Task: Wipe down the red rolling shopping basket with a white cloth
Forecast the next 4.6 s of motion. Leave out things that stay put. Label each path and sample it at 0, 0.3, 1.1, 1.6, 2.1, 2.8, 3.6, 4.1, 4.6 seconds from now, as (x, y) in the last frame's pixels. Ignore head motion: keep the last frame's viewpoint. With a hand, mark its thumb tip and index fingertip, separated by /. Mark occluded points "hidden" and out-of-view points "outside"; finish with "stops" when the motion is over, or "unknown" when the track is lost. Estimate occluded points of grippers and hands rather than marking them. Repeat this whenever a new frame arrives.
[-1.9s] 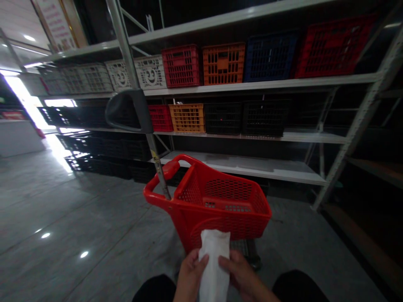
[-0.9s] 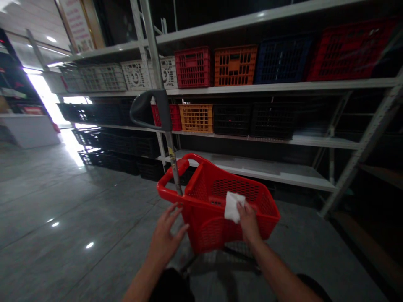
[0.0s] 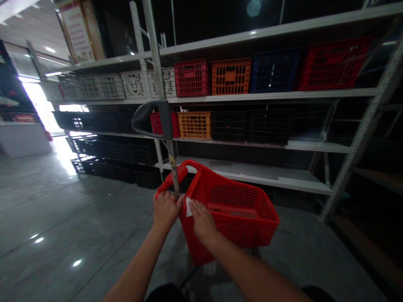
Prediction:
red shopping cart: (222, 218) (221, 217) (219, 213) (217, 211) (208, 205) (203, 205) (204, 207) (207, 212) (212, 214)
white cloth: (190, 207) (216, 214) (239, 213) (222, 210) (260, 224) (248, 224) (248, 227) (256, 221) (237, 259)
left hand: (184, 197)/(177, 200) (185, 198)/(177, 200) (184, 195)/(176, 197) (185, 197)/(176, 198) (211, 208)/(206, 199) (226, 219)/(226, 224) (224, 225)/(225, 232) (216, 234)/(216, 242) (210, 237)/(209, 248)
right hand: (197, 217)/(190, 203) (220, 222)/(212, 208) (244, 222)/(237, 208) (229, 219)/(222, 206) (266, 233)/(255, 219) (253, 233)/(243, 222) (250, 239)/(243, 225) (262, 232)/(251, 220) (244, 278)/(233, 262)

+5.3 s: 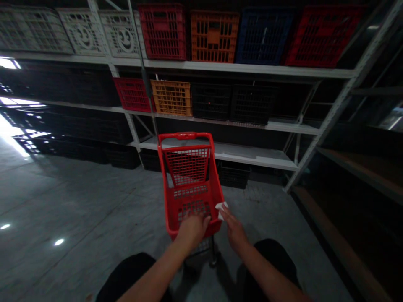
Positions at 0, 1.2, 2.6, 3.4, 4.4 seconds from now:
white cloth: (222, 209) (218, 194) (193, 212) (194, 206) (239, 173)
left hand: (207, 216)/(203, 220) (199, 225)/(188, 231) (190, 225)/(187, 224) (177, 223)/(169, 226) (155, 222)/(148, 226)
right hand: (226, 220)/(218, 209) (219, 201)/(212, 193) (193, 226)/(186, 215) (195, 216)/(187, 206) (244, 181)/(235, 171)

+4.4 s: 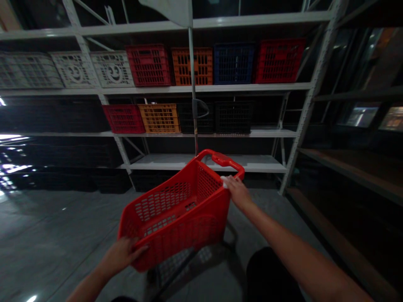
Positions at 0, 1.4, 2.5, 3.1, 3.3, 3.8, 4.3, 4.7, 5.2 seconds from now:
red shopping cart: (184, 213) (181, 214) (180, 210) (183, 209) (184, 209) (179, 201) stops
white cloth: (226, 181) (239, 184) (232, 179) (240, 197) (234, 203) (207, 195) (205, 183) (220, 170) (215, 173)
left hand: (146, 245)/(139, 251) (207, 201)/(200, 209) (193, 208)/(187, 216) (186, 207)/(186, 211) (192, 205)/(195, 202) (206, 203)/(202, 207) (201, 200)/(198, 209) stops
right hand: (232, 188)/(222, 180) (233, 189)/(240, 181) (235, 182)/(230, 181) (239, 207)/(241, 194) (235, 214)/(235, 200) (213, 199)/(203, 197) (209, 182)/(208, 185) (224, 177)/(216, 172) (219, 179)/(211, 177)

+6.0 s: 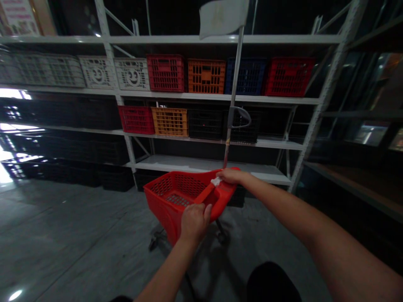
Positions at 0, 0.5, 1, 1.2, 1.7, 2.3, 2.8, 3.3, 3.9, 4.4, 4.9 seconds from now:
white cloth: (216, 181) (231, 174) (225, 181) (234, 172) (223, 197) (234, 192) (238, 173) (218, 189) (206, 188) (223, 190) (218, 193)
left hand: (209, 205)/(205, 213) (208, 205)/(204, 213) (195, 206)/(194, 215) (194, 205)/(194, 215) (196, 205)/(196, 214) (195, 207)/(195, 215) (178, 209)/(180, 217) (175, 202)/(170, 203) (182, 198)/(169, 210) (178, 198)/(167, 209) (177, 198)/(165, 210)
right hand: (221, 179)/(218, 182) (230, 175)/(227, 177) (225, 185)/(218, 181) (230, 176)/(225, 175) (221, 209)/(216, 198) (229, 199)/(233, 190) (241, 175)/(237, 174) (217, 188)/(216, 191) (206, 188)/(208, 194) (224, 186)/(222, 190) (223, 192)/(225, 195)

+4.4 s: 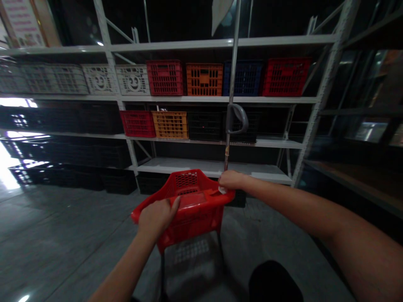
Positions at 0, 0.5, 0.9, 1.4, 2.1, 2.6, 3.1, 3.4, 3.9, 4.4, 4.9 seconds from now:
red shopping cart: (188, 210) (185, 209) (185, 209) (187, 209) (187, 210) (186, 208) (185, 209) (185, 209) (185, 209) (185, 210) (183, 220)
white cloth: (222, 190) (217, 193) (214, 179) (236, 184) (230, 183) (228, 184) (208, 200) (225, 199) (219, 199) (211, 189) (194, 186)
left hand: (178, 199)/(168, 210) (177, 198)/(166, 211) (179, 197)/(167, 210) (179, 196)/(168, 208) (182, 199)/(169, 210) (176, 196)/(165, 208) (178, 198)/(166, 209) (169, 199)/(158, 207) (152, 198)/(151, 200) (184, 209)/(182, 212) (192, 225)/(183, 232)
right hand: (223, 185)/(221, 190) (222, 192)/(224, 194) (222, 190)/(223, 192) (238, 192)/(231, 186) (231, 185)/(226, 179) (229, 182)/(226, 188) (204, 210)/(200, 198) (223, 198)/(221, 193) (220, 195)/(216, 193) (213, 189)/(213, 189) (195, 185)/(204, 185)

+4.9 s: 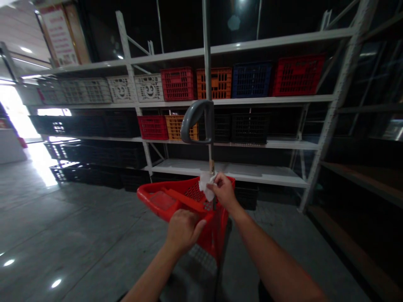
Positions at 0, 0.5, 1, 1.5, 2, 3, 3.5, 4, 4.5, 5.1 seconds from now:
red shopping cart: (197, 216) (202, 215) (210, 216) (224, 214) (228, 218) (222, 216) (224, 214) (232, 219) (230, 220) (227, 217)
white cloth: (207, 185) (205, 194) (205, 155) (204, 205) (201, 205) (196, 189) (194, 183) (194, 207) (191, 208) (274, 217)
left hand: (205, 220)/(197, 227) (200, 221)/(192, 228) (202, 218)/(192, 224) (188, 207)/(189, 207) (193, 200)/(186, 207) (183, 210)/(177, 213) (185, 208)/(176, 214) (186, 201)/(178, 207) (186, 199)/(178, 204) (187, 197)/(178, 201)
right hand: (208, 183)/(216, 183) (205, 193)/(214, 192) (204, 150)/(215, 152) (205, 207)/(210, 206) (204, 206)/(204, 206) unknown

